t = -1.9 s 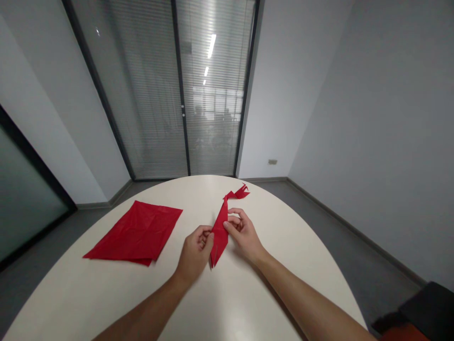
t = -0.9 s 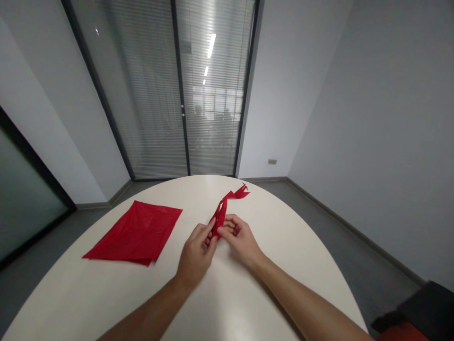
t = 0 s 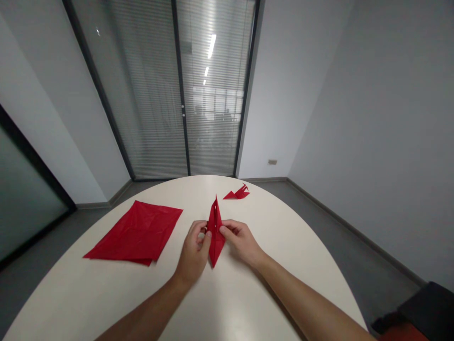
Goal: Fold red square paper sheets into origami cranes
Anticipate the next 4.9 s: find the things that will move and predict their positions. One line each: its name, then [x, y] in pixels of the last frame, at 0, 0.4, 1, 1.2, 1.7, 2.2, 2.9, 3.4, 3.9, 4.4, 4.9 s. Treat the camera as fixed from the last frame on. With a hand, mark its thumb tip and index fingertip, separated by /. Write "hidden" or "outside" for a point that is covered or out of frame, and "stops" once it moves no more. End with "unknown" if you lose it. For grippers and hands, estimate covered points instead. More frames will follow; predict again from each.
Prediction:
left hand: [211, 231]/[213, 225] [214, 233]/[211, 224] [216, 233]/[215, 230] [210, 229]/[215, 228] [208, 230]/[209, 228] [209, 230]/[209, 232] [198, 224]/[199, 227] [202, 228]/[195, 224] [202, 227]/[200, 224] [211, 234]/[208, 232] [202, 226]/[201, 226]
right hand: [220, 228]/[213, 227] [219, 230]/[223, 228] [220, 230]/[226, 231] [219, 233]/[224, 230] [218, 234]/[223, 229] [220, 230]/[218, 230] [230, 218]/[230, 219] [230, 247]/[221, 248] [222, 244]/[214, 249] [224, 236]/[223, 226] [227, 225]/[227, 218]

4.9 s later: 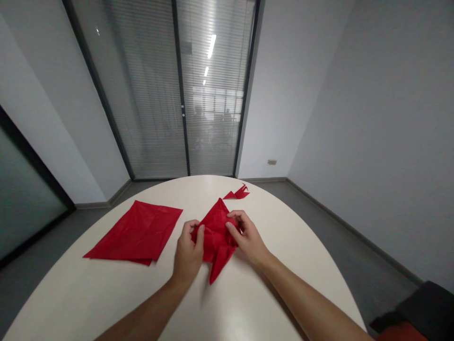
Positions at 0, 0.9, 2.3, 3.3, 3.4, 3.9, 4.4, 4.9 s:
red origami paper sheet: [217, 237] [225, 242] [212, 222] [151, 216] [146, 220] [153, 229] [141, 231] [141, 231]
red origami paper sheet: [238, 193] [238, 193] [238, 193] [238, 193] [238, 193] [232, 192] [209, 227] [209, 217]
left hand: [202, 225]/[201, 225] [206, 227]/[202, 224] [195, 222]/[191, 218] [140, 204]/[140, 209] [132, 209]/[132, 214] [147, 209]/[144, 205] [216, 229]/[212, 218] [209, 225]/[210, 224]
right hand: [227, 224]/[227, 218] [239, 217]/[236, 214] [220, 241]/[219, 241] [227, 215]/[224, 209] [233, 206]/[232, 196] [232, 194]/[232, 188] [214, 219]/[209, 210] [218, 223]/[215, 218]

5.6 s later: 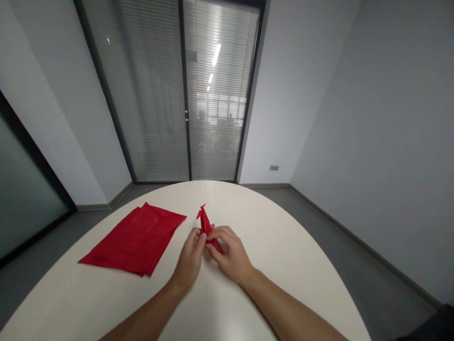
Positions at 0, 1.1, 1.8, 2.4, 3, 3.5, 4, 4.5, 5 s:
red origami paper sheet: [208, 230] [212, 237] [201, 238] [216, 256] [215, 247] [212, 245] [212, 240] [212, 241] [215, 243]
left hand: [208, 232]/[209, 238] [211, 237]/[208, 238] [199, 229]/[197, 229] [221, 245]/[219, 244] [214, 237]/[214, 241] [211, 235]/[212, 236] stops
right hand: [209, 245]/[206, 240] [216, 233]/[216, 235] [209, 244]/[208, 243] [220, 226]/[222, 229] [214, 232]/[217, 225] [214, 232]/[214, 226] [219, 228]/[218, 227] [212, 236]/[214, 229] [217, 229]/[219, 229]

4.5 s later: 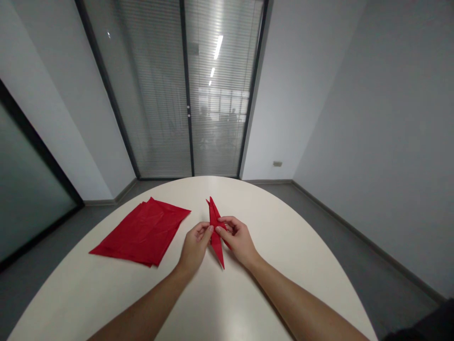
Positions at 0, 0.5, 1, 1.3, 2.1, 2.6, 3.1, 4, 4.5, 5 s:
red origami paper sheet: [216, 233] [220, 235] [220, 239] [223, 239] [220, 236] [213, 231] [224, 235] [227, 231] [214, 223] [218, 242]
left hand: [217, 226]/[216, 227] [218, 228]/[216, 230] [218, 230]/[216, 232] [220, 232]/[217, 235] [216, 228]/[211, 230] [207, 222]/[206, 223] [222, 236]/[223, 229] [223, 227]/[224, 226] [208, 216]/[207, 213] [217, 223]/[215, 225]
right hand: [216, 228]/[218, 222] [221, 222]/[223, 223] [218, 227]/[219, 226] [220, 225]/[220, 226] [221, 226]/[223, 220] [224, 226]/[224, 225] [234, 237]/[226, 238] [237, 223]/[237, 222] [242, 223]/[235, 218] [229, 248]/[220, 236]

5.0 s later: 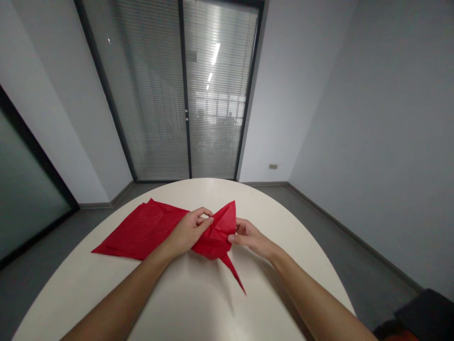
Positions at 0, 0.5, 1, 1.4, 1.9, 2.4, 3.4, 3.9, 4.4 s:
red origami paper sheet: [218, 235] [217, 227] [227, 208] [226, 216] [220, 217] [217, 218] [205, 215] [147, 201] [138, 229]
left hand: [217, 218]/[214, 220] [208, 209]/[207, 207] [217, 213]/[220, 208] [210, 211]/[209, 210] [206, 209]/[206, 209] [199, 206]/[199, 207] [190, 197]/[187, 200] [167, 211]/[172, 205] [179, 226]/[169, 214]
right hand: [228, 238]/[219, 230] [230, 222]/[224, 224] [242, 207]/[236, 210] [244, 204]/[234, 207] [226, 223]/[224, 218] [231, 214]/[229, 209] [238, 212]/[234, 212] [235, 216]/[233, 217] [233, 217]/[231, 218]

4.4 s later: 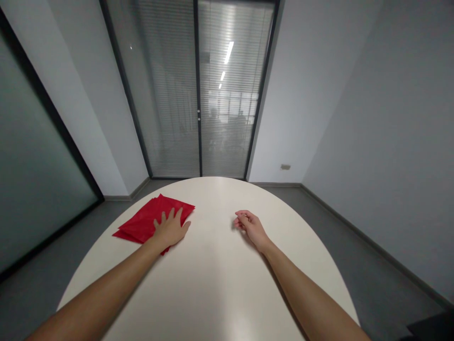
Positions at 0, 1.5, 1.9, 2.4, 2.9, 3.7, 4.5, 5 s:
red origami paper sheet: [155, 219] [151, 212] [151, 212] [151, 212] [151, 212] [173, 202] [217, 235] [220, 234]
left hand: [189, 219]/[181, 208] [210, 220]/[208, 208] unknown
right hand: [238, 214]/[236, 215] [226, 220]/[228, 209] [226, 221]/[228, 209] [226, 221]/[228, 209] [226, 221]/[228, 209] [226, 222]/[228, 210] [225, 201]/[218, 199] [220, 220]/[221, 211]

